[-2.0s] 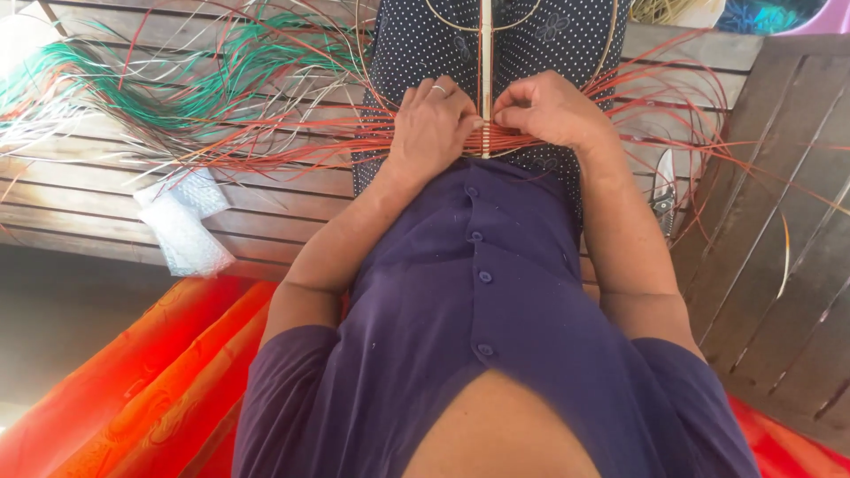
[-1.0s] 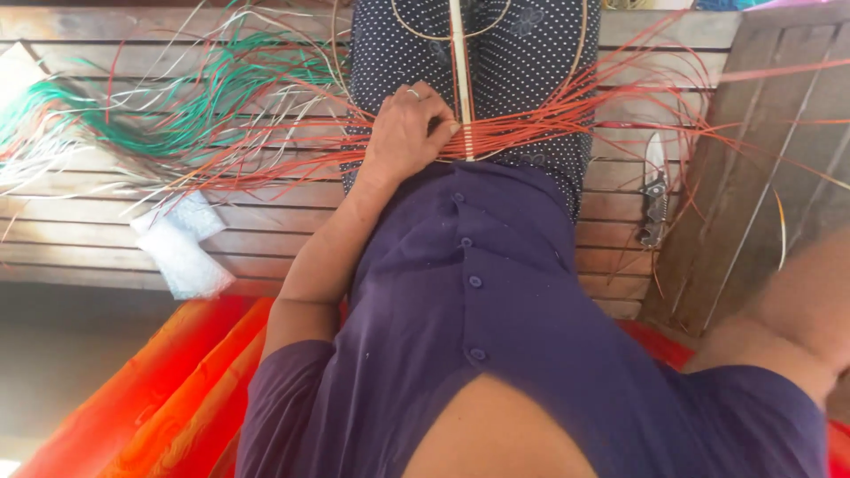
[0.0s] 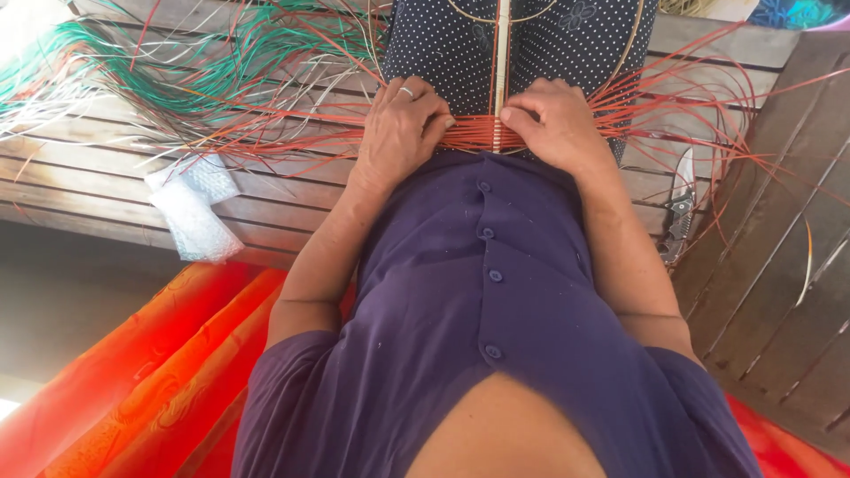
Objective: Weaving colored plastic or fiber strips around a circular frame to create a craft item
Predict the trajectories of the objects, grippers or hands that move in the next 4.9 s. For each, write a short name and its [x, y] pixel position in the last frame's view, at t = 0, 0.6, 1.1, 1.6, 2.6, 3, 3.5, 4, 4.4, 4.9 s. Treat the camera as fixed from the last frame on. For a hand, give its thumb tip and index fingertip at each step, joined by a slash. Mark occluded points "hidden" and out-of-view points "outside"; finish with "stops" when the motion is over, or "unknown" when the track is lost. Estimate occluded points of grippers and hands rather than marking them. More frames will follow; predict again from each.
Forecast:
red weaving strip: [485, 117] [455, 113] [471, 114] [489, 117] hidden hidden hidden hidden hidden hidden
green weaving strip: hidden hidden hidden hidden hidden [261, 45] [269, 62] [228, 111] [262, 109] [142, 130]
left hand: [452, 115]/[442, 114] [97, 146]/[97, 147] [260, 72]/[261, 37] [485, 110]/[470, 112] [332, 17]/[333, 6] [263, 50]/[271, 45] [280, 73]/[282, 60] [223, 120]/[231, 126] [254, 118]/[260, 112] [84, 178]/[50, 160]

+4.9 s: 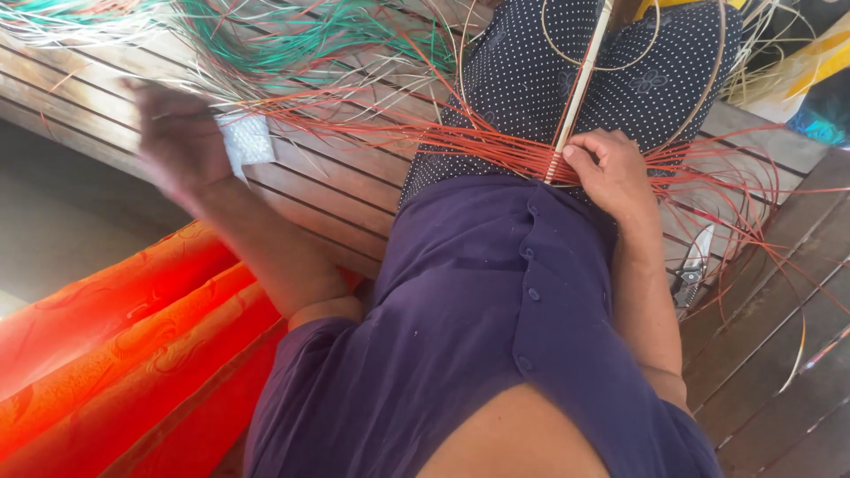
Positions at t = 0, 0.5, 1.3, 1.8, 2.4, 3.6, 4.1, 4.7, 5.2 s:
green weaving strip: [219, 77] [547, 75] [591, 122] [630, 119] [616, 109] [594, 99] [606, 76] [591, 114] [575, 117]
left hand: [150, 107]/[126, 81] [505, 79]/[515, 73] [579, 121]/[576, 120] [560, 135]/[558, 138] [572, 120]/[583, 115] outside [530, 69]/[519, 72] [563, 121]/[560, 81] [552, 130]/[560, 98]
right hand: [567, 151]/[564, 153] [576, 155]/[573, 144] [608, 125]/[601, 117] [727, 101]/[727, 97] [599, 129]/[601, 106] unknown

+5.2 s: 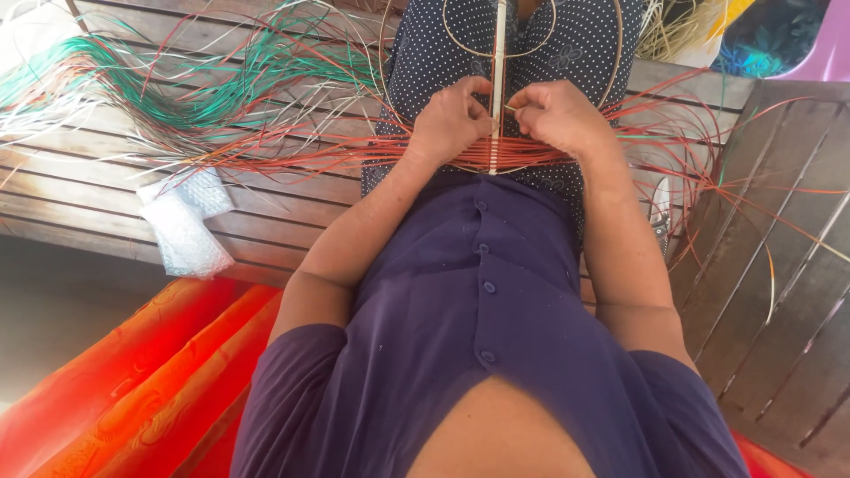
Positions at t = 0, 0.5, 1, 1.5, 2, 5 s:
green weaving strip: [507, 108] [502, 115] [490, 119] [446, 124] [457, 133] [502, 140]
left hand: [488, 125]/[489, 93] [484, 128]/[489, 104] [475, 111]/[474, 115] [97, 166]/[103, 155] [120, 80]/[72, 69] [488, 130]/[483, 130]
right hand: [523, 117]/[509, 117] [512, 120]/[507, 118] [498, 124]/[500, 123] [503, 129]/[500, 132] [505, 137]/[501, 140] [541, 118]/[536, 118]

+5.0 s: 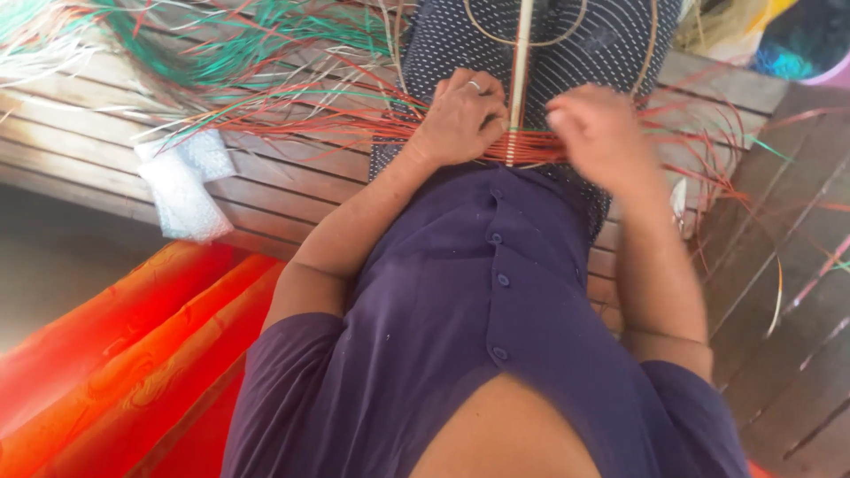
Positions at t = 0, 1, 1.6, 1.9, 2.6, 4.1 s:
green weaving strip: [521, 130] [476, 118] stops
green weaving strip: hidden hidden hidden outside [332, 41] outside
left hand: [507, 119]/[501, 118] [317, 34]/[319, 13] [317, 41]/[317, 15] [316, 3]/outside [328, 44]/[322, 64] [323, 5]/[321, 3]
right hand: [565, 111]/[560, 110] [519, 124]/[524, 139] [521, 123]/[525, 137] [522, 122]/[525, 136] stops

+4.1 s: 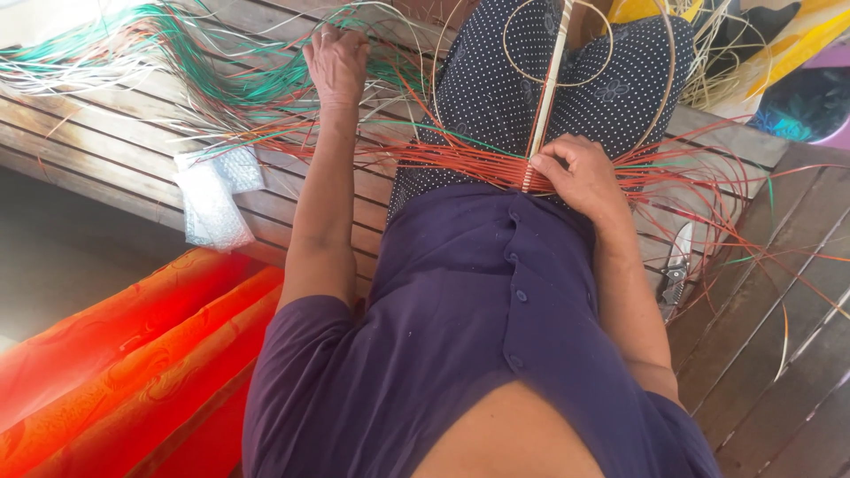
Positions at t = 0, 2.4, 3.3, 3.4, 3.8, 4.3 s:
green weaving strip: [497, 149] hidden [543, 156] stops
green weaving strip: [361, 40] [553, 151] [553, 125] [570, 116] [575, 119] [570, 141]
left hand: [363, 46]/[362, 44] [514, 149]/[512, 159] [342, 142]/[345, 147] [266, 131]/[265, 135] [515, 100]/[530, 101] [509, 157]/[518, 162]
right hand: [536, 159]/[540, 166] [573, 151]/[564, 144] [666, 120]/[657, 119] [692, 124]/[686, 122] [607, 136]/[598, 135] [625, 133]/[612, 134]

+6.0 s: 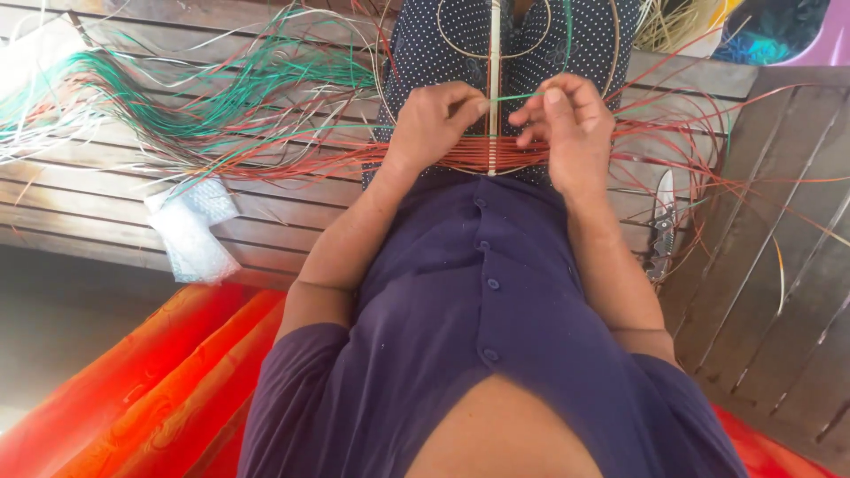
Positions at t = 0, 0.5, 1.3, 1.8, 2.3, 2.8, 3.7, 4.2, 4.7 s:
green weaving strip: [511, 97] [501, 112] [495, 116] [444, 113] [451, 128] [490, 130] [521, 135] [520, 143] [498, 135]
left hand: [482, 101]/[478, 112] [486, 116]/[484, 113] [479, 120]/[477, 115] [355, 103]/[350, 101] [39, 176]/outside [482, 126]/[466, 126] [487, 136]/[476, 141] [486, 137]/[473, 144] [472, 130]/[464, 131]
right hand: [546, 94]/[542, 93] [516, 110]/[524, 120] [506, 113]/[517, 126] [503, 120]/[510, 132] [505, 126]/[503, 133] [502, 134]/[500, 139] [817, 106]/[821, 112] unknown

